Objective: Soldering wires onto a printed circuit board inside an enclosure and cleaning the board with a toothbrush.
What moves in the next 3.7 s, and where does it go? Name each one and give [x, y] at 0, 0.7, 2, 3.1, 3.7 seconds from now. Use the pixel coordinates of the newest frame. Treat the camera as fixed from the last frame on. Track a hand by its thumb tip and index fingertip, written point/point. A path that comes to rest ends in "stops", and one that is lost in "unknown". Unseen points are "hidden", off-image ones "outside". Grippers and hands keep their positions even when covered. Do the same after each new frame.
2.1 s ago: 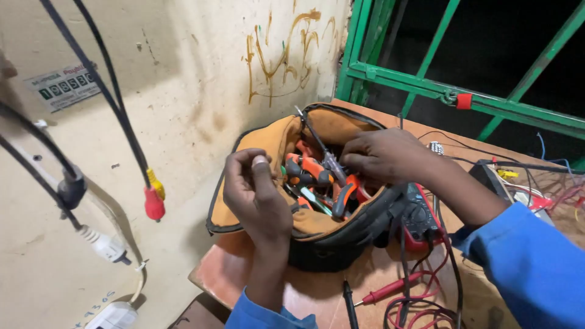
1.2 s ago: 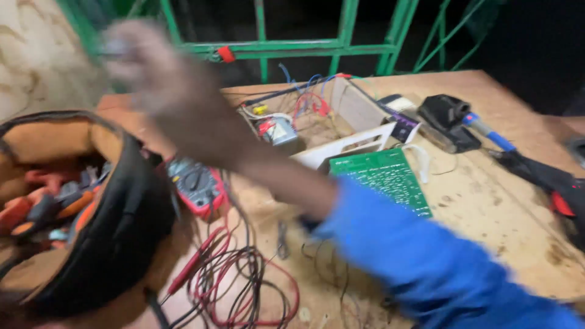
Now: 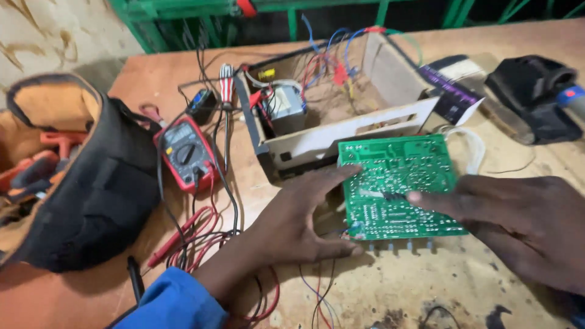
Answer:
clear-handled screwdriver: [402, 197] [405, 235] [432, 219] [396, 241] [396, 238]
green printed circuit board: [402, 187] [388, 183] stops
left hand: [358, 251]/[361, 165] [349, 241]/[357, 175] [347, 239]/[357, 177] [344, 243]/[356, 180] [343, 243]/[354, 179]
right hand: [465, 223]/[413, 189] [476, 297]/[426, 224] [452, 214]/[482, 230] [448, 328]/[415, 239] [455, 253]/[416, 227]

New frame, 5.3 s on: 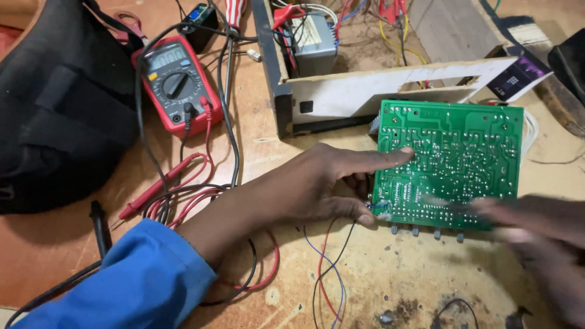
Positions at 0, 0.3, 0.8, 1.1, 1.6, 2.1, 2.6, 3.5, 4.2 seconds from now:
clear-handled screwdriver: [468, 208] [499, 143] [516, 189] [527, 219] [527, 219] [527, 219] [527, 219] [527, 219] hidden
left hand: [362, 217]/[406, 153] [379, 234]/[414, 149] [356, 210]/[369, 205] [371, 200]/[374, 207] [365, 211]/[391, 188] [369, 200]/[390, 189] [360, 206]/[397, 183] [370, 205]/[380, 196] [364, 201]/[395, 186]
right hand: [498, 219]/[463, 202] [528, 168]/[512, 135] [540, 145]/[546, 112] [523, 154]/[528, 134] [393, 224]/[389, 217] [393, 215]/[389, 211] [394, 224]/[410, 244] [389, 220]/[394, 210] [394, 228]/[395, 213]

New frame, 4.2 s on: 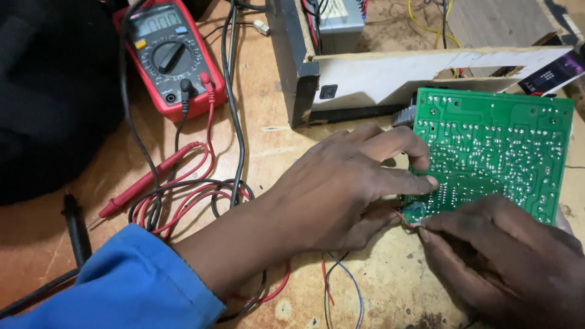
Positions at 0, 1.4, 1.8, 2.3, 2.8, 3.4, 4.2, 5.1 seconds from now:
green printed circuit board: [489, 162] [485, 160] [489, 160] [491, 154] [493, 157] [497, 152] [498, 164] [501, 161]
thin red, blue and black wires: [333, 267] [343, 266] [339, 270] [343, 276] [341, 279] [347, 280] [343, 293] [347, 296]
left hand: [388, 206]/[431, 193] [402, 200]/[431, 194] [399, 212]/[432, 194] [426, 220]/[421, 219] [389, 212]/[418, 212] [411, 217]/[426, 206] [419, 224]/[431, 206] [427, 233]/[437, 210]
right hand: [422, 238]/[424, 222] [443, 247]/[441, 233] [434, 249]/[451, 235] [442, 235]/[444, 225] [472, 251]/[479, 266] [441, 226]/[443, 207] [434, 219]/[438, 210] [432, 222]/[437, 209]

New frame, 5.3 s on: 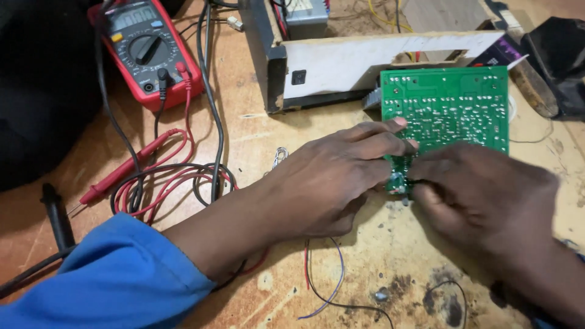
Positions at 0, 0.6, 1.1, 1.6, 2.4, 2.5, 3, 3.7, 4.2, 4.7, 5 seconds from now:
green printed circuit board: [445, 130] [447, 123] [448, 125] [449, 125] [446, 121] [448, 118] [449, 120] [452, 117] [455, 116] [454, 119] [454, 122]
thin red, blue and black wires: [318, 256] [320, 250] [320, 252] [321, 250] [322, 249] [323, 247] [324, 247] [333, 236] [340, 245] [338, 246] [339, 229]
left hand: [385, 189]/[395, 176] [384, 186]/[395, 172] [391, 189]/[393, 176] [383, 180]/[393, 176] [391, 183]/[394, 174] [391, 183]/[393, 176] [391, 185]/[390, 182] [392, 175]/[378, 171] [396, 184]/[383, 191] [384, 188]/[382, 191] [398, 136]/[376, 161]
right hand: [419, 178]/[420, 196] [402, 188]/[405, 177] [406, 180]/[405, 157] [431, 170]/[418, 166] [404, 188]/[401, 181] [406, 207]/[400, 183] [403, 185]/[415, 170] [417, 186]/[414, 158] [411, 179]/[406, 170] [406, 197]/[396, 176] [406, 193]/[398, 172]

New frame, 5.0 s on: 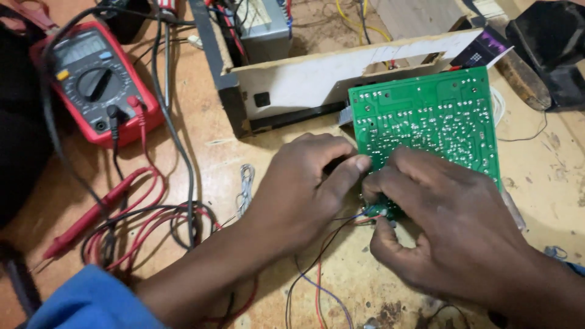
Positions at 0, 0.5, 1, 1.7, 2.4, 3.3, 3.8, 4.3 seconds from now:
green printed circuit board: [426, 142] [429, 137] [423, 137] [424, 136] [418, 141] [412, 141] [410, 139] [417, 136]
thin red, blue and black wires: [318, 259] [320, 262] [311, 261] [322, 259] [404, 230] [445, 209] [367, 206] [362, 257]
left hand: [367, 161]/[348, 187] [367, 162]/[350, 183] [364, 156]/[347, 182] [364, 161]/[345, 182] [365, 163]/[343, 182] [363, 166]/[337, 183] [364, 166]/[332, 188] [383, 222]/[351, 224]
right hand: [386, 216]/[375, 193] [392, 218]/[384, 198] [380, 218]/[399, 204] [364, 212]/[369, 209] [376, 211]/[389, 197] [403, 190]/[399, 193] [407, 248]/[382, 220] [401, 210]/[383, 184]

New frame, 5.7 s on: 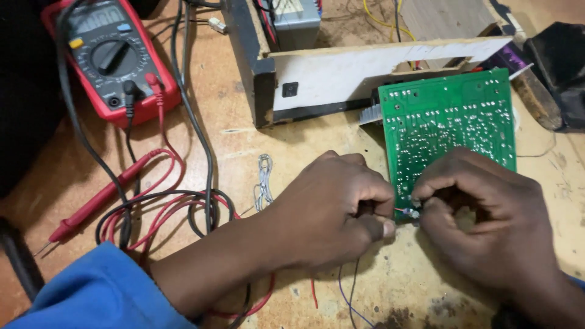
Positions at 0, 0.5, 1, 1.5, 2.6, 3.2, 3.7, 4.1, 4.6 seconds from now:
green printed circuit board: [449, 143] [453, 139] [459, 142] [457, 140] [464, 139] [460, 139] [459, 139] stops
thin red, blue and black wires: [347, 274] [363, 251] [364, 254] [375, 266] [373, 270] [364, 264] [359, 275] [363, 265] [366, 268]
left hand: [386, 229]/[368, 230] [398, 206]/[379, 216] [398, 204]/[370, 215] [394, 209]/[375, 222] [387, 222]/[366, 222] [396, 225]/[366, 227] [384, 229]/[360, 226] [389, 209]/[365, 213] [389, 197]/[374, 201]
right hand: [432, 199]/[418, 200] [412, 214]/[429, 207] [431, 200]/[437, 214] [507, 138]/[522, 159] [465, 178]/[465, 187] [428, 236]/[425, 230] [429, 219]/[430, 222] [413, 218]/[417, 189] [403, 206]/[412, 196]

